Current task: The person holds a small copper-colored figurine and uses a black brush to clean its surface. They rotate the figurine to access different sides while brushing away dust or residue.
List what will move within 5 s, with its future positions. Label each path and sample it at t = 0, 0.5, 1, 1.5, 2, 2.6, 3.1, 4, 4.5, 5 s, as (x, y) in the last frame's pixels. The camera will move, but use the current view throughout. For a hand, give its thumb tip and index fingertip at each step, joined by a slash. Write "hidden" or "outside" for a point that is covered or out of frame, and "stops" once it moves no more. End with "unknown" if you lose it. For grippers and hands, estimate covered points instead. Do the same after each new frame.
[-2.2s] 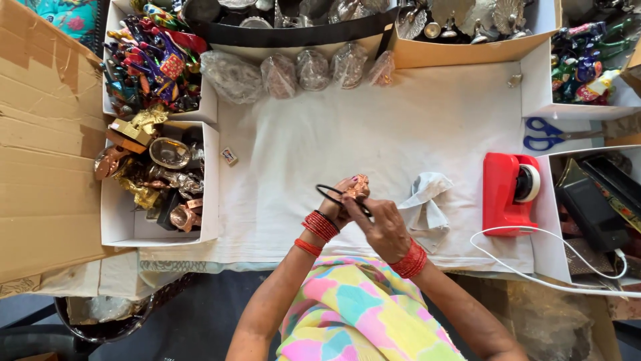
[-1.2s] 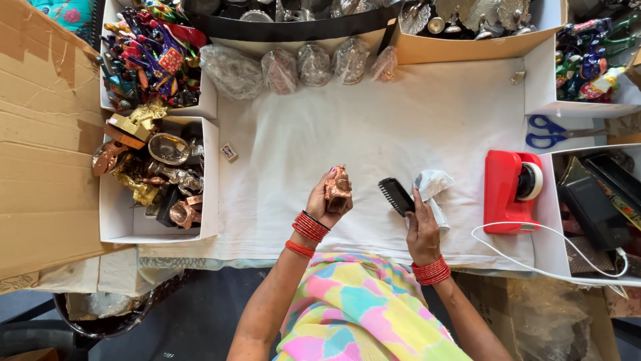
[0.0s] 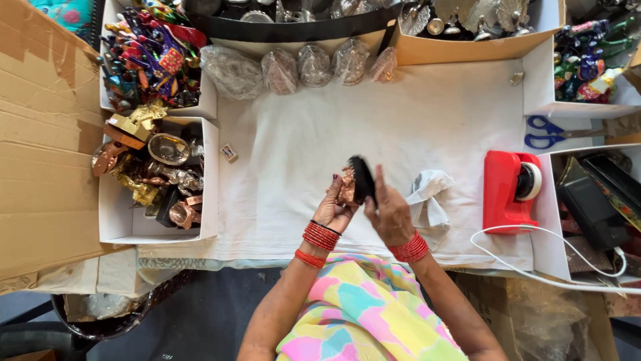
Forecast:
black cleaning brush: (363, 180) (355, 197) (348, 205) (348, 207) (371, 178) (367, 186) (367, 182) (362, 186) (373, 178) (377, 174)
left hand: (335, 177)/(347, 177) (335, 176)/(352, 176) (333, 177)/(350, 179) (335, 180)/(351, 180) (338, 183)/(348, 183) (320, 182)/(332, 176) (321, 184)/(330, 174) (325, 186)/(328, 177) (330, 187)/(334, 176) (335, 184)/(340, 173)
right hand: (371, 195)/(386, 163) (369, 215)/(370, 183) (367, 218)/(365, 189) (361, 221)/(361, 198) (376, 202)/(378, 172) (368, 206)/(375, 180) (365, 201)/(376, 172) (363, 205)/(371, 177) (372, 194)/(383, 167) (378, 191)/(389, 163)

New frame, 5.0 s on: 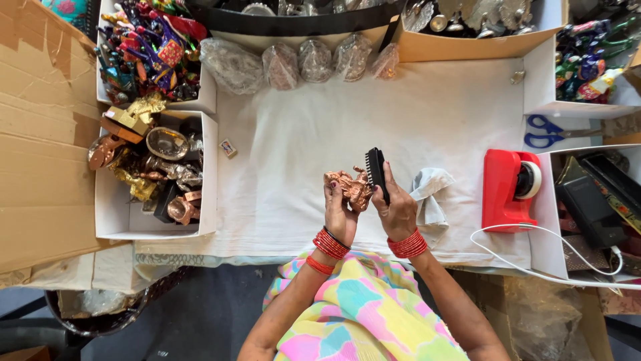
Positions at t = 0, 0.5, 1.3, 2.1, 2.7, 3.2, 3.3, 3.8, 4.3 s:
small copper figurine: (351, 188) (350, 188) (336, 184) (338, 185) (337, 184) (338, 187) (345, 190) (343, 190) (339, 189)
black cleaning brush: (377, 173) (376, 175) (352, 194) (358, 194) (348, 199) (354, 198) (364, 184) (359, 195) (353, 193)
right hand: (377, 190)/(389, 162) (376, 189)/(390, 162) (355, 215)/(359, 187) (365, 208)/(375, 180) (352, 221)/(357, 193) (355, 220)/(362, 190) (364, 198)/(375, 169) (357, 213)/(367, 182) (354, 209)/(364, 179)

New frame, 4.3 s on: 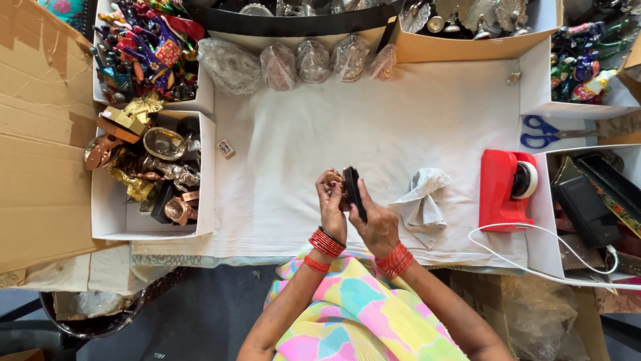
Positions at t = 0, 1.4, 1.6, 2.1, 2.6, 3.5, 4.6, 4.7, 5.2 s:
black cleaning brush: (353, 192) (348, 193) (349, 193) (350, 198) (348, 203) (354, 172) stops
right hand: (353, 208)/(363, 178) (350, 210)/(361, 179) (350, 211)/(357, 180) (351, 217)/(359, 187) (350, 221)/(358, 189) (353, 186)/(365, 159) (358, 192)/(370, 163) stops

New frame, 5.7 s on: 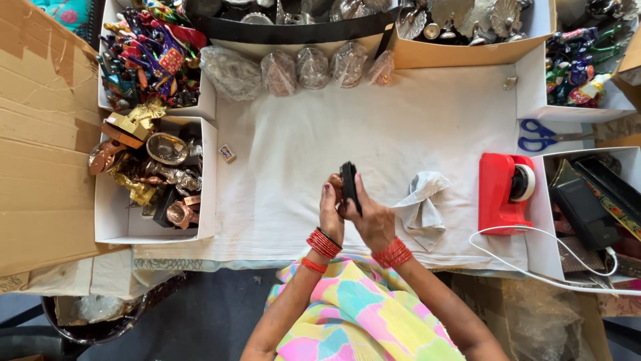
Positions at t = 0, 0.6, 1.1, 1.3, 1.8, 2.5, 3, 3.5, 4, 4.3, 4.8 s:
small copper figurine: (338, 190) (344, 192) (340, 192) (352, 198) (352, 208) (351, 211) (351, 212) (345, 210) (347, 200) (347, 210) (350, 216)
black cleaning brush: (350, 186) (356, 182) (352, 197) (364, 178) (353, 185) (349, 184) (352, 194) (347, 209) (347, 215) (347, 189) (354, 191)
left hand: (327, 185)/(338, 176) (335, 186)/(348, 179) (327, 182)/(341, 175) (341, 186)/(356, 180) (340, 185)/(368, 191) (340, 185)/(363, 204) (340, 184)/(366, 197) (328, 184)/(353, 194) (328, 180)/(354, 198) (332, 184)/(351, 209) (337, 187)/(357, 213)
right hand: (350, 204)/(359, 173) (354, 200)/(366, 170) (350, 217)/(360, 185) (362, 195)/(375, 166) (358, 202)/(361, 175) (352, 202)/(356, 174) (355, 210)/(357, 184) (354, 229)/(351, 202) (353, 237)/(351, 209) (350, 208)/(354, 179) (355, 207)/(358, 180)

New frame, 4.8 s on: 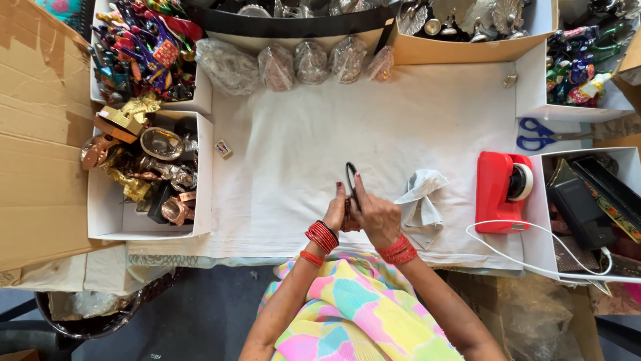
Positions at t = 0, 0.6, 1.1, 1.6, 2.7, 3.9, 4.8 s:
small copper figurine: (349, 211) (347, 200) (334, 192) (329, 184) (324, 181) (342, 189) (351, 191)
black cleaning brush: (353, 186) (359, 191) (351, 201) (348, 203) (346, 199) (369, 182) (377, 182)
left hand: (336, 182)/(356, 208) (341, 184)/(352, 187) (325, 180)/(334, 174) (310, 177)/(322, 170) (304, 175)/(313, 167) (325, 172)/(341, 173) (354, 188)/(346, 179)
right hand: (353, 202)/(357, 175) (356, 208)/(367, 179) (351, 220)/(359, 190) (349, 224)/(354, 195) (345, 216)/(356, 185) (376, 190)/(382, 171) (383, 191)/(387, 173)

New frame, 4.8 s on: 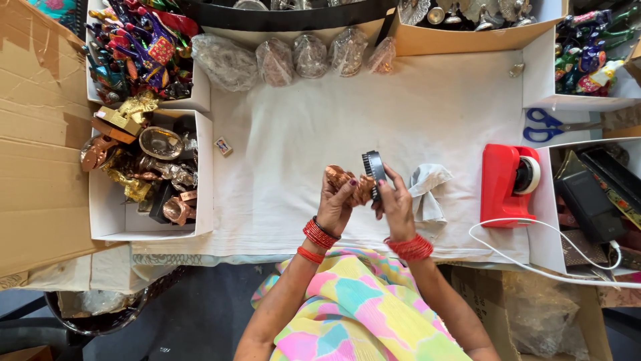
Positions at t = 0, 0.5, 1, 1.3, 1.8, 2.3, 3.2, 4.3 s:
small copper figurine: (349, 185) (335, 187) (334, 189) (334, 191) (344, 194) (347, 195) (339, 185) (334, 185)
black cleaning brush: (376, 175) (357, 181) (350, 190) (347, 185) (355, 177) (352, 175) (349, 188) (345, 202)
left hand: (352, 182)/(344, 173) (320, 171)/(333, 169) (322, 171)/(342, 171) (322, 171)/(353, 168) (335, 172)/(364, 175) (343, 178)/(364, 179) (329, 170)/(350, 164) (324, 171)/(343, 169)
right hand: (382, 184)/(385, 165) (363, 194)/(368, 169) (353, 209)/(359, 179) (351, 203)/(360, 173) (354, 193)/(367, 162) (353, 190)/(363, 162) (351, 206)/(361, 176) (350, 223)/(356, 193)

